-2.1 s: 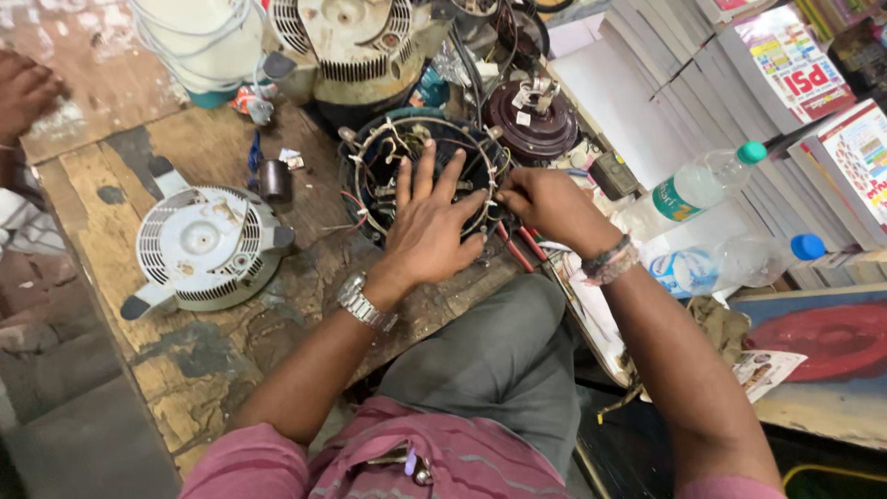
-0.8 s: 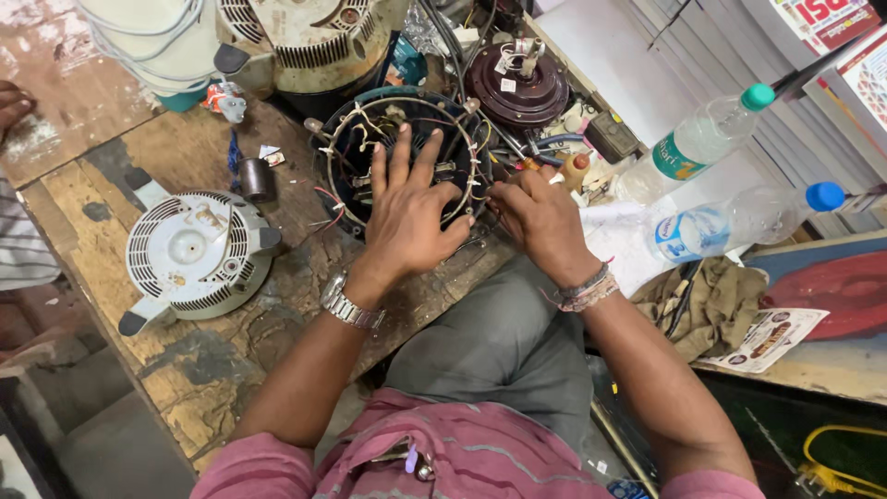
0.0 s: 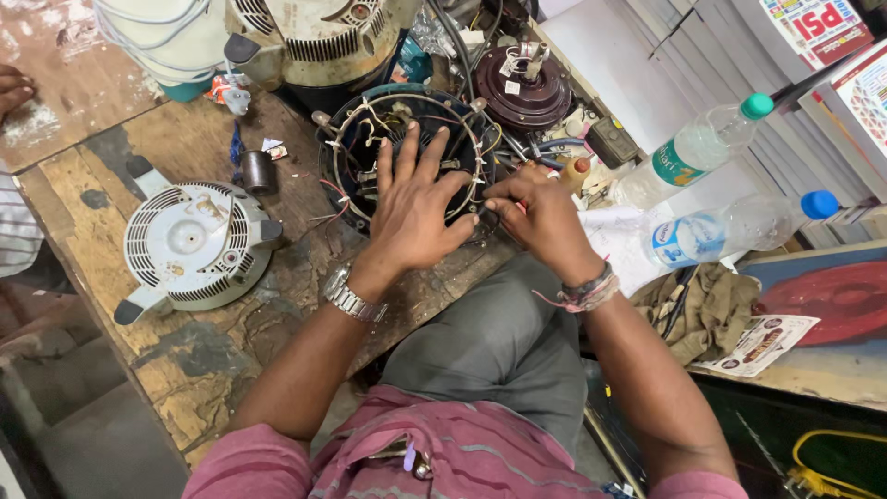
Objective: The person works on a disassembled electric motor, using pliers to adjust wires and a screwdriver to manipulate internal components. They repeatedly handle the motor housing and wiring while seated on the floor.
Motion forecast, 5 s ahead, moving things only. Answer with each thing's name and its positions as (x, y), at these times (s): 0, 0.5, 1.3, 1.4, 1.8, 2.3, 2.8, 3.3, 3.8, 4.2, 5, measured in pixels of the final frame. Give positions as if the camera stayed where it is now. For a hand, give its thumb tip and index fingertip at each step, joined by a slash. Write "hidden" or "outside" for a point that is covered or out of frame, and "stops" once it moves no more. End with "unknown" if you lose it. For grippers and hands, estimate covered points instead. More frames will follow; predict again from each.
left hand: (471, 222)/(466, 184) (469, 211)/(465, 181) (464, 212)/(464, 180) (464, 213)/(464, 180) (464, 215)/(464, 184) (466, 215)/(466, 186) (460, 221)/(460, 195) (456, 211)/(449, 188) (466, 208)/(464, 177) (466, 213)/(465, 179) (466, 180)/(462, 169)
right hand: (488, 205)/(492, 191) (484, 199)/(490, 181) (499, 182)/(497, 166) (494, 181)/(493, 169) (486, 181)/(484, 167) (488, 178)/(485, 163) (497, 185)/(494, 176) (498, 210)/(469, 186) (503, 213)/(473, 185) (501, 194)/(486, 180) (429, 296)/(440, 293)

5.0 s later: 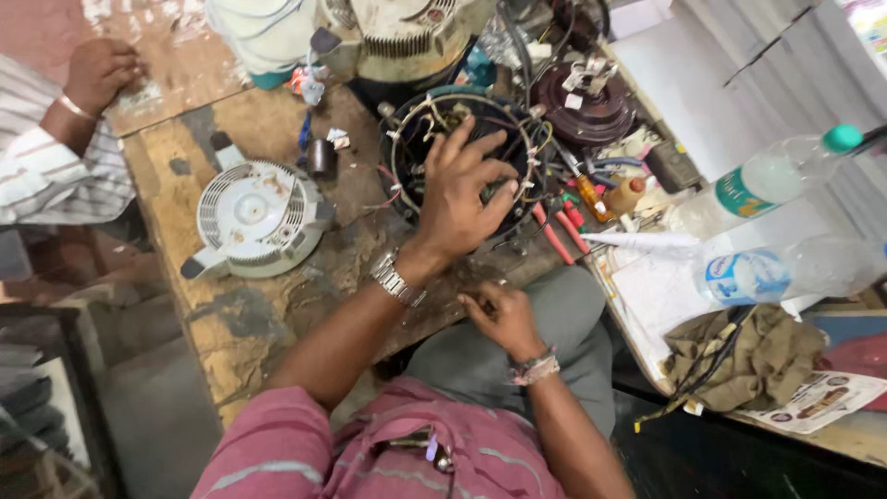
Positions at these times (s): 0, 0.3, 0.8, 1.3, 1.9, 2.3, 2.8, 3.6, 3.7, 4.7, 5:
left hand: (515, 188)/(513, 177) (423, 232)/(418, 223) outside outside (510, 199)/(520, 176) (477, 193)/(468, 127) (460, 153)/(432, 146) (494, 160)/(494, 148) (512, 171)/(517, 159) (522, 180)/(519, 173) (523, 179)/(518, 172)
right hand: (463, 300)/(475, 299) (470, 288)/(482, 293) (476, 290)/(482, 288) (479, 289)/(484, 286) (478, 292)/(483, 291) (478, 285)/(481, 281) (475, 285)/(480, 282) (473, 283)/(477, 279) (474, 283)/(479, 279) (553, 186)/(530, 171) (548, 186)/(553, 178)

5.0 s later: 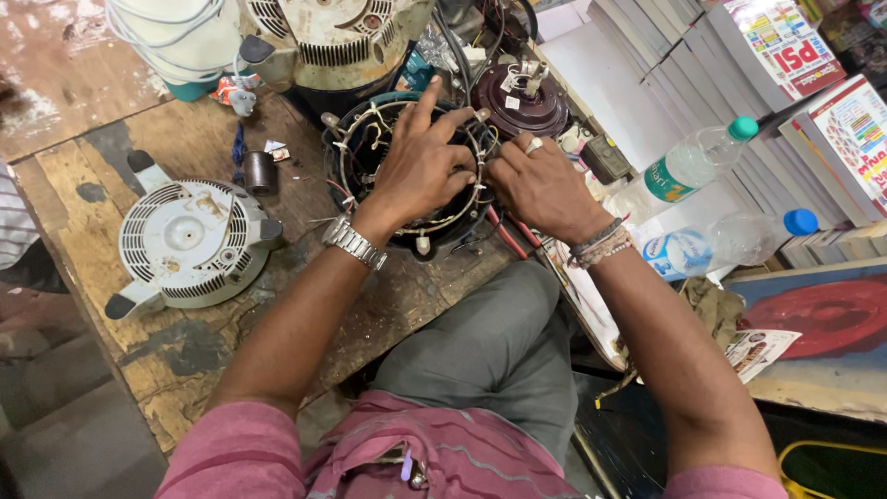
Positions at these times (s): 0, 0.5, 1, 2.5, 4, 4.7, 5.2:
red-handled pliers: (504, 225) (504, 225) (502, 224) (559, 162) (562, 201) (548, 192) (560, 182)
right hand: (495, 185)/(500, 177) (492, 184)/(499, 176) (501, 253)/(520, 225) (591, 179)/(591, 148) (614, 239)/(579, 232) (600, 230)/(570, 227) (625, 216)/(594, 185)

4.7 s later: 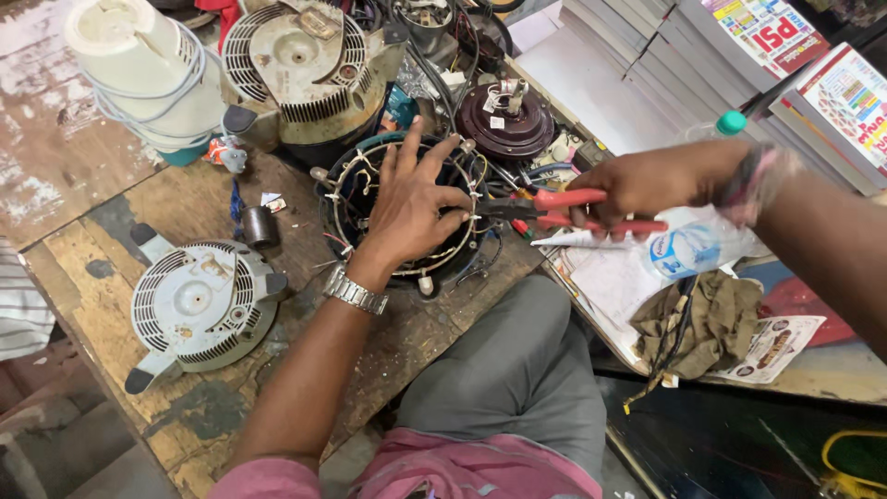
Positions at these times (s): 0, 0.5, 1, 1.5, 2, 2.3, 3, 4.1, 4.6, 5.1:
red-handled pliers: (543, 209) (555, 197) (543, 226) (537, 208) (535, 243) (535, 215) (545, 224) (535, 218) (543, 216) (546, 231)
left hand: (463, 221)/(465, 211) (462, 221)/(464, 211) (458, 212)/(459, 209) (460, 214)/(465, 206) (460, 211)/(463, 205) (456, 211)/(462, 202) (462, 208)/(459, 205) (467, 200)/(452, 186) stops
right hand: (602, 237)/(572, 236) (625, 218)/(589, 192) (605, 266)/(579, 256) (603, 230)/(554, 201) (591, 271)/(551, 259) (591, 230)/(575, 214) (576, 283)/(565, 248) (584, 254)/(561, 224) (590, 256)/(559, 221) (601, 277)/(563, 260)

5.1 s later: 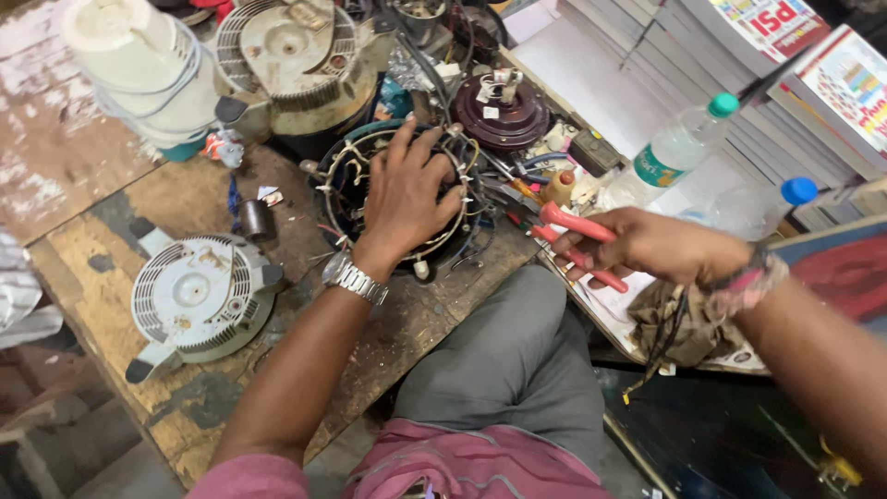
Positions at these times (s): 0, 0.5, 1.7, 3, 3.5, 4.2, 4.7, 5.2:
red-handled pliers: (543, 222) (538, 218) (534, 185) (558, 220) (507, 225) (496, 229) stops
left hand: (461, 192)/(444, 177) (462, 193)/(445, 181) (462, 198)/(446, 184) (458, 196)/(455, 189) (452, 206)/(446, 208) (452, 209)/(444, 204) (461, 202)/(455, 199) (455, 209)/(450, 206)
right hand: (599, 267)/(561, 250) (592, 243)/(561, 247) (590, 203)/(556, 176) (614, 256)/(593, 226) (513, 264)/(519, 240) (508, 212)/(511, 191) (490, 223)/(491, 197) (491, 208)/(480, 194)

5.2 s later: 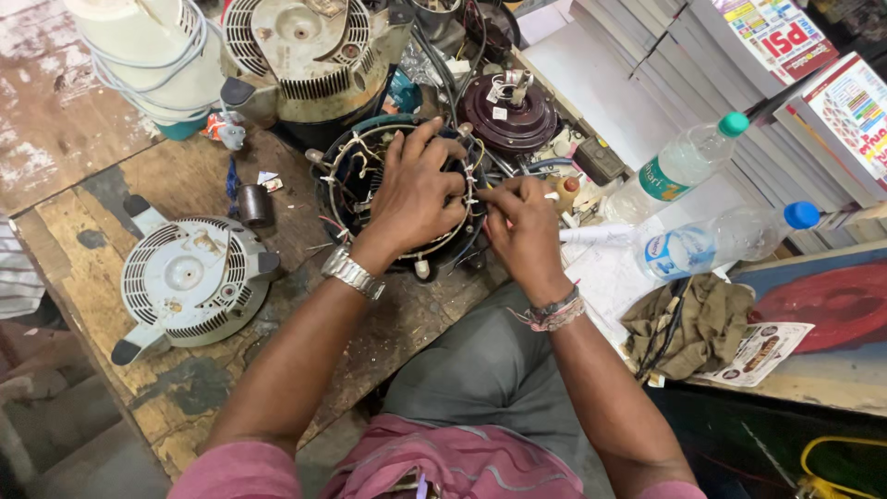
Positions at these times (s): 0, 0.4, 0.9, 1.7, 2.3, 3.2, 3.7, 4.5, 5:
left hand: (457, 207)/(451, 203) (454, 206)/(445, 201) (464, 196)/(457, 196) (462, 180)/(454, 179) (453, 189)/(441, 193) (317, 186)/(309, 188) (402, 205)/(363, 163) (428, 166)/(412, 129) (429, 192)/(465, 184)
right hand: (492, 208)/(483, 193) (494, 217)/(479, 192) (492, 214)/(477, 191) (513, 287)/(515, 266) (463, 342)/(458, 321) (461, 336)/(458, 318) (466, 338)/(462, 322) stops

